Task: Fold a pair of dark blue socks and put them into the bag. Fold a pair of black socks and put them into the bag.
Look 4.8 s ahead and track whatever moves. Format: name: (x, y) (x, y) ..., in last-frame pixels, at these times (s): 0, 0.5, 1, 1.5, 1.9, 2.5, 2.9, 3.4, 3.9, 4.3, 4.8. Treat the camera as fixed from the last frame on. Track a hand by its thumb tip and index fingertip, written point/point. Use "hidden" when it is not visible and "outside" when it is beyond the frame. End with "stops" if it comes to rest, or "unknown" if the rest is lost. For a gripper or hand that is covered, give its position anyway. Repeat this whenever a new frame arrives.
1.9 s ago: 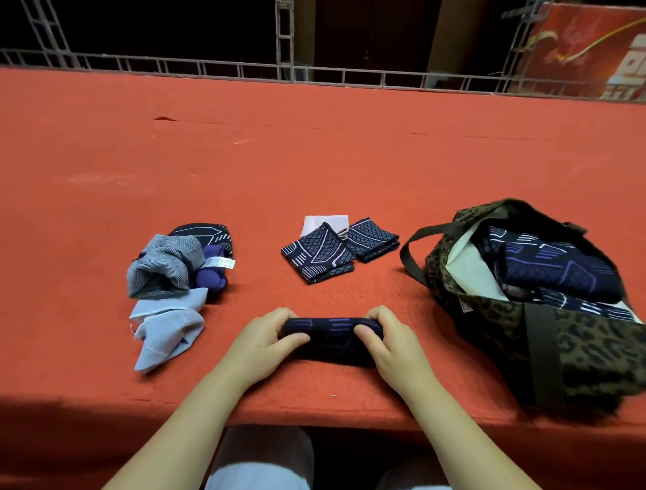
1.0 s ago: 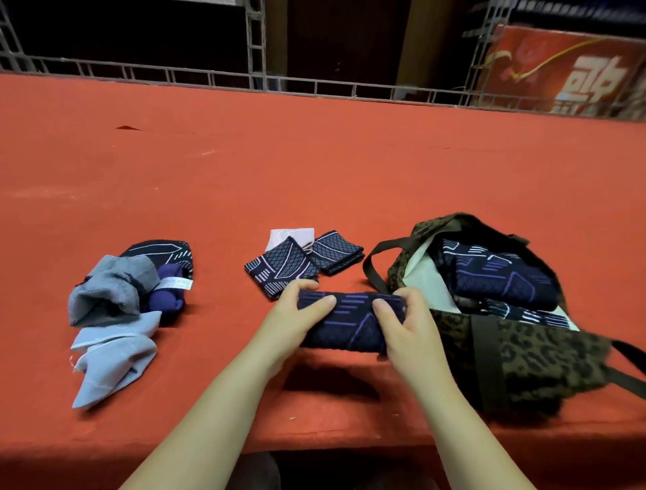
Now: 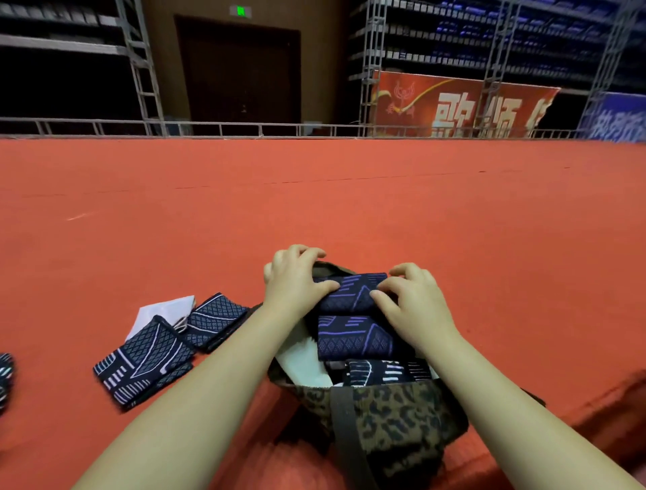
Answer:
dark blue sock with purple lines: (353, 293) (329, 293) (326, 298) (346, 296) stops
black sock with white lines: (5, 376) (5, 376) (5, 376) (5, 376) (5, 376) (71, 337) (140, 411) (169, 408) (151, 404) (179, 382) (167, 318)
left hand: (335, 279)/(324, 252) (323, 226)/(311, 247) (298, 265)/(304, 265) (142, 404)/(142, 406) (5, 415)/(13, 421) outside (51, 390)/(63, 398) (99, 396)/(96, 379) (59, 340)/(54, 310) (78, 395)/(88, 374) (96, 372)/(92, 347)
right hand: (372, 290)/(377, 295) (325, 305)/(321, 290) (323, 287)/(313, 287) (133, 370)/(152, 380) (47, 365)/(54, 378) (38, 330)/(29, 335) (73, 417)/(76, 412) (152, 384)/(176, 395) (98, 385)/(96, 392) (145, 326)/(140, 342) (166, 353)/(159, 321)

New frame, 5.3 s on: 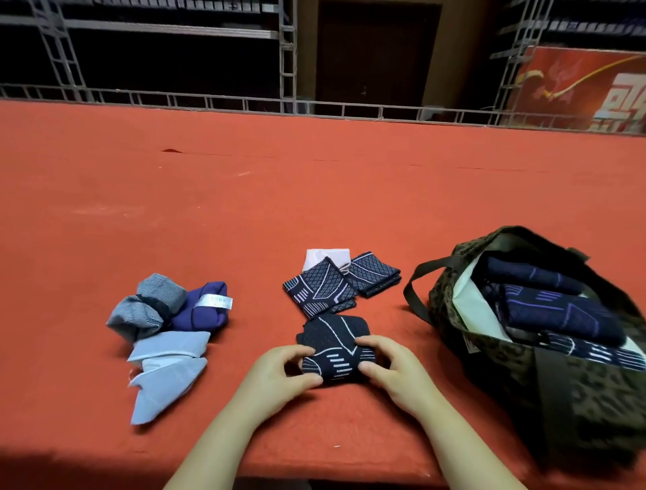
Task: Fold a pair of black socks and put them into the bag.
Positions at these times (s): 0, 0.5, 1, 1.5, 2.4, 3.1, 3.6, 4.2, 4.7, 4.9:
black sock with white lines: (336, 349) (336, 356) (338, 357) (330, 345) (424, 276) (529, 246) (547, 248) (575, 219) (525, 286) (512, 282)
left hand: (323, 382)/(321, 356) (329, 404)/(325, 353) (317, 360)/(303, 356) (313, 335)/(301, 328) (403, 259)/(406, 260) (531, 239)/(494, 216) (494, 256)/(498, 243) (507, 195)/(501, 209) (528, 242)/(523, 242) (522, 223)/(514, 233)
right hand: (358, 368)/(350, 343) (353, 381)/(359, 369) (358, 350)/(369, 355) (345, 318)/(353, 320) (447, 267)/(461, 250) (552, 241)/(571, 243) (571, 246)/(577, 246) (602, 219)/(613, 219) (555, 273)/(556, 280) (530, 278)/(511, 273)

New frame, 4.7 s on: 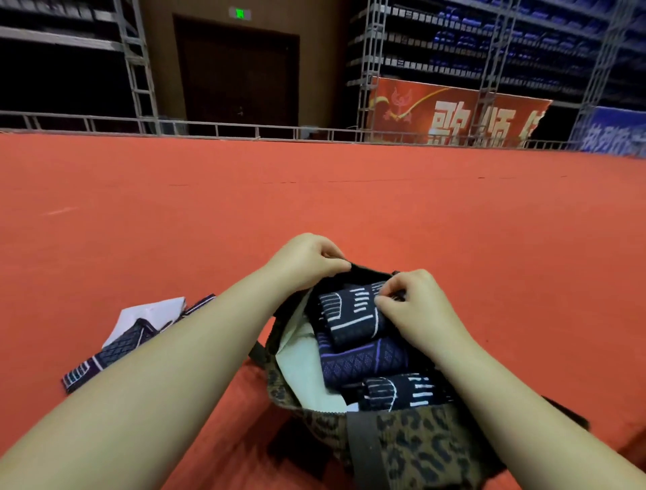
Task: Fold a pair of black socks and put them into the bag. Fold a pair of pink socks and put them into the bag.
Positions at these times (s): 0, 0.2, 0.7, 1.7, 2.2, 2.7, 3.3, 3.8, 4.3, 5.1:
black sock with white lines: (355, 313) (332, 318) (345, 315) (353, 313) stops
pink sock: (148, 314) (148, 314) (148, 314) (149, 315) (109, 280) (131, 399) (125, 279) (147, 440) (158, 427) (131, 423)
left hand: (350, 263)/(348, 262) (342, 242)/(337, 255) (327, 275)/(315, 258) (110, 373)/(110, 386) (43, 353)/(32, 331) (73, 404)/(85, 343) (86, 292)/(64, 246) (88, 455)/(118, 397) outside/(132, 437) (55, 428)/(68, 401)
right hand: (379, 294)/(380, 301) (342, 314)/(333, 305) (356, 300)/(344, 290) (161, 308)/(173, 325) (99, 224)/(90, 234) (142, 353)/(152, 359) (136, 242)/(121, 242) (134, 410)/(159, 424) (151, 406)/(155, 416) (121, 441)/(114, 434)

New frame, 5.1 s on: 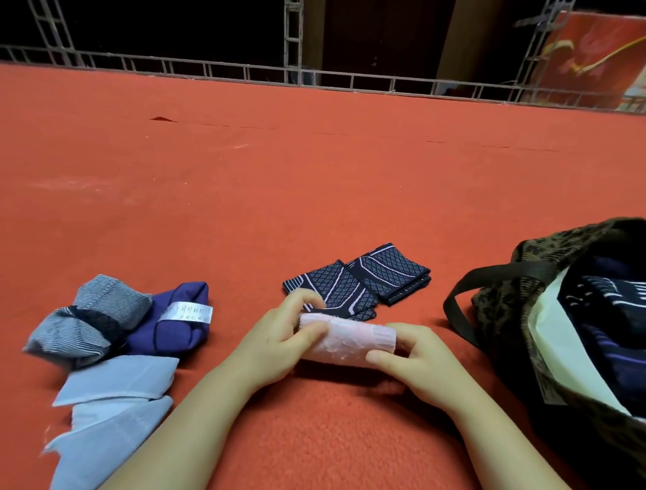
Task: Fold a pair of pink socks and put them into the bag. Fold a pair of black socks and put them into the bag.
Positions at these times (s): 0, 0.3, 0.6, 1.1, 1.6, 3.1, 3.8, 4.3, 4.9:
pink sock: (346, 340) (351, 364) (347, 362) (345, 363) (462, 301) (574, 351) outside stops
black sock with pink lines: (330, 290) (330, 290) (330, 290) (330, 290) (330, 290) (330, 290) (330, 290) (332, 288) (369, 295)
left hand: (324, 327)/(328, 307) (343, 362)/(345, 346) (336, 341)/(314, 339) (347, 360)/(317, 357) (517, 303)/(486, 248) (627, 358)/(617, 322) (313, 324)/(317, 322) (310, 318)/(310, 306) (341, 337)/(346, 317)
right hand: (365, 356)/(356, 348) (365, 343)/(363, 309) (366, 335)/(364, 320) (367, 341)/(369, 343) (564, 325)/(609, 300) outside (355, 308)/(363, 302) (344, 283)/(349, 289) (398, 228)/(396, 237)

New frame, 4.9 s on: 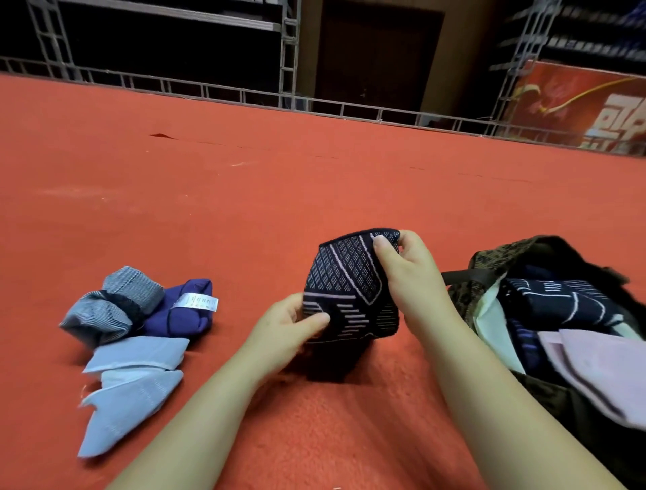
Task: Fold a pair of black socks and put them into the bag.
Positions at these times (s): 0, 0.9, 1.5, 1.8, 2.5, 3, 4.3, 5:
black sock with pink lines: (352, 286) (343, 240) (335, 356) (331, 370) (326, 387) (417, 343) (531, 292) (530, 291)
left hand: (328, 319)/(333, 305) (323, 244)/(319, 211) (310, 371)/(300, 355) (306, 354)/(295, 352) (314, 387)/(296, 376) (422, 346)/(399, 298) (580, 251)/(568, 227) (551, 267)/(550, 272)
right hand: (375, 232)/(373, 240) (372, 255)/(371, 229) (362, 375)/(374, 364) (359, 360)/(372, 359) (348, 359)/(366, 378) (448, 342)/(487, 316) (601, 293)/(565, 284) (612, 300)/(574, 282)

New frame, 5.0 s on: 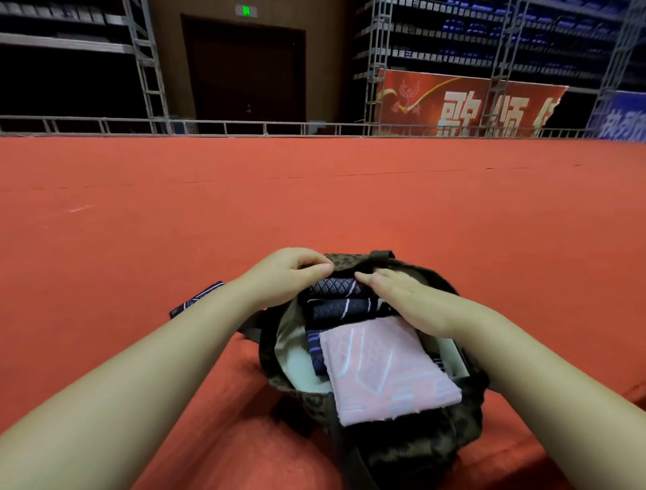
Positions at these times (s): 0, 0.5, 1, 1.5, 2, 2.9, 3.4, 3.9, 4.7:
pink sock: (384, 369) (385, 359) (378, 326) (366, 338) (406, 328) (406, 328) (406, 328) (406, 328) hidden
black sock with pink lines: (338, 287) (355, 278) stops
black sock with pink lines: (197, 299) (197, 299) (197, 299) (197, 299) (197, 299) (197, 308) (128, 347) (115, 371) (133, 299)
left hand: (329, 267)/(334, 270) (342, 393)/(359, 356) (344, 328)/(333, 285) (347, 359)/(352, 334) (214, 350)/(221, 336) (144, 360)/(144, 364) (120, 361)/(124, 327) (76, 333)/(101, 328) (105, 285)/(77, 254)
right hand: (370, 285)/(354, 274) (422, 415)/(399, 371) (382, 293)/(406, 290) (386, 343)/(367, 344) (217, 343)/(225, 328) (193, 323)/(203, 324) (87, 301)/(96, 322) (165, 280)/(156, 297) (153, 280)/(154, 255)

